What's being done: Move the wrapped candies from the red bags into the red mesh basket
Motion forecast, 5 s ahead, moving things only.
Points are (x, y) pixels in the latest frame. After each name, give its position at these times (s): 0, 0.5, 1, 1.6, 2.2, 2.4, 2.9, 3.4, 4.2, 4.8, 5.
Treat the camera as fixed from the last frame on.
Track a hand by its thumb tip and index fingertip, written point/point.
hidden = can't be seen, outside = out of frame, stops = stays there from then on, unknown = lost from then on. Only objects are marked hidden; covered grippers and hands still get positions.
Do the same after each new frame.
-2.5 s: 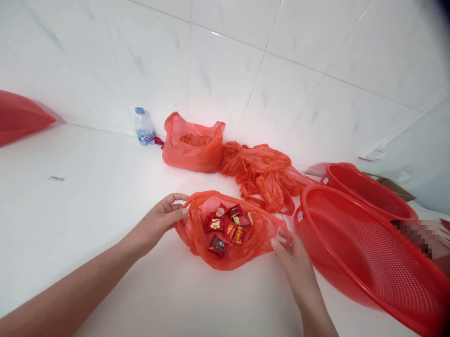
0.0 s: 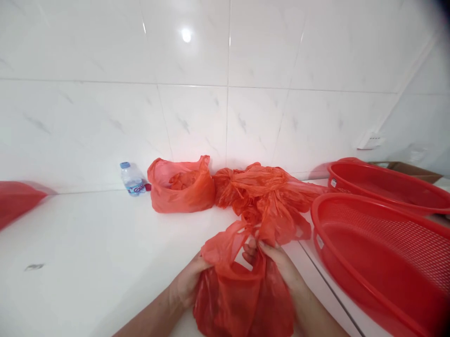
red plastic bag of assorted candies: (243, 288) (253, 286) (255, 305) (255, 303) (254, 307) (253, 308) (260, 307) (267, 309) (219, 286) (132, 236) (117, 227)
left hand: (226, 257)/(238, 248) (234, 239)/(238, 233) (247, 254)/(238, 240) (239, 242)/(247, 237) (233, 240)/(239, 235) (237, 246)/(243, 238) (245, 280)/(258, 261) outside (212, 281)/(219, 260) unknown
right hand: (259, 241)/(258, 246) (264, 236)/(248, 239) (248, 248)/(246, 256) (267, 236)/(245, 247) (249, 265)/(245, 244) (251, 256)/(248, 251) (266, 241)/(259, 237) (269, 236)/(269, 235) (262, 238)/(260, 240) (261, 242)/(258, 242) (260, 243)/(258, 242)

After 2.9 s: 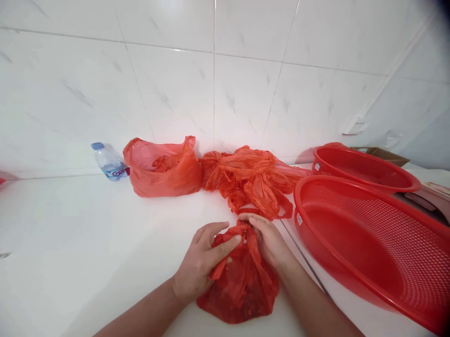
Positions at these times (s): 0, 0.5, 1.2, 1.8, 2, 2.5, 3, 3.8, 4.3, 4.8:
red plastic bag of assorted candies: (239, 279) (246, 280) (200, 264) (111, 221) (93, 213) (87, 214) stops
thin red plastic bag: hidden hidden hidden hidden hidden hidden (237, 163) (257, 153) (216, 226) (209, 230)
left hand: (227, 256)/(240, 239) outside (194, 260)/(201, 240) unknown
right hand: (249, 221)/(243, 218) (253, 217)/(253, 215) (246, 219)/(244, 221) (245, 222)/(243, 222) (244, 223)/(242, 223) (244, 222)/(241, 224) (246, 221)/(242, 225) (249, 218)/(245, 224) (234, 227)/(246, 206) (253, 224)/(246, 215)

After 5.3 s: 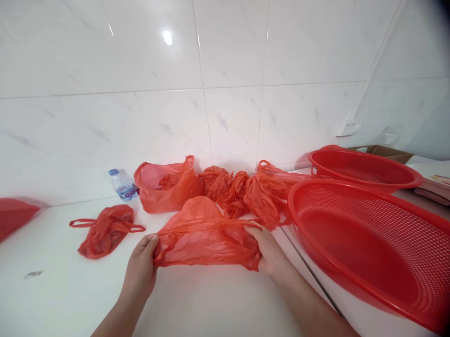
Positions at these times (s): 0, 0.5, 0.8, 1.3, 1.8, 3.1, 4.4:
thin red plastic bag: (205, 239) (193, 267) (216, 255) (208, 254) (203, 268) (217, 268) (213, 274)
left hand: (162, 235)/(160, 240) (207, 273)/(218, 266) (213, 280)/(209, 292) (206, 270)/(200, 239) (185, 245)/(181, 239) (194, 267)/(201, 253) (196, 283)/(205, 269)
right hand: (243, 228)/(246, 232) (228, 240)/(231, 250) (253, 220)/(252, 220) (238, 241)/(233, 229) (245, 285)/(237, 286) (220, 277)/(215, 243) (221, 249)/(221, 233)

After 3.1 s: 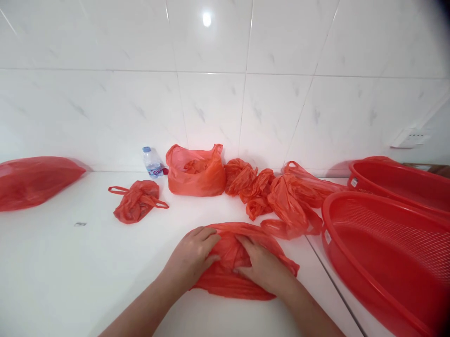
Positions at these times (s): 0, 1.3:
left hand: (213, 254)/(221, 242) (215, 269)/(224, 258)
right hand: (237, 270)/(235, 235) (240, 243)/(241, 227)

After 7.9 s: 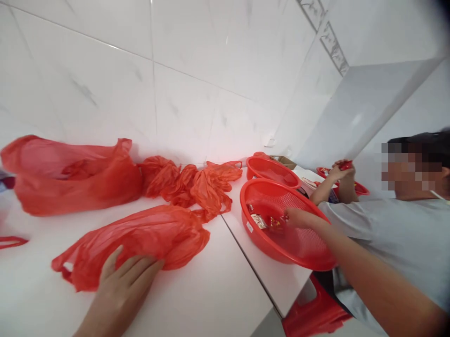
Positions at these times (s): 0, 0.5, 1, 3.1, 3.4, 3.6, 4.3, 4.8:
thin red plastic bag: (137, 245) (137, 245) (149, 259) hidden hidden (154, 255) (152, 260) (146, 250)
handful of candies in red-gold and white wrappers: (259, 222) (257, 213) (254, 204) (159, 243) stops
handful of candies in red patterned wrappers: (276, 224) (276, 224) hidden hidden hidden (234, 183) (136, 235) (136, 235)
left hand: (142, 276)/(159, 265) (93, 268)/(59, 246) (94, 259)/(76, 243) unknown

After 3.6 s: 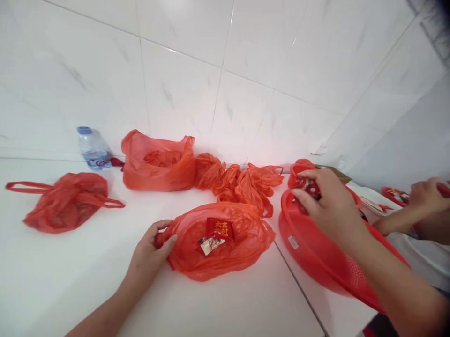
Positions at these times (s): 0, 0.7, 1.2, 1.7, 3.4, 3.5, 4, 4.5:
thin red plastic bag: (218, 241) (213, 244) (208, 234) (207, 236) (210, 235) (208, 236) (210, 237) (211, 234)
handful of candies in red patterned wrappers: (309, 190) (213, 219) (213, 219) (213, 219) (213, 219) (213, 219) (213, 219) hidden
left hand: (178, 233)/(173, 224) (175, 236)/(172, 225) (183, 224)/(186, 212) unknown
right hand: (293, 190)/(294, 179) (247, 230)/(240, 221) (226, 219)/(223, 210) (218, 232)/(214, 220) (235, 210)/(235, 214) (233, 213)/(231, 215) (236, 209)/(233, 218) (240, 208)/(235, 217)

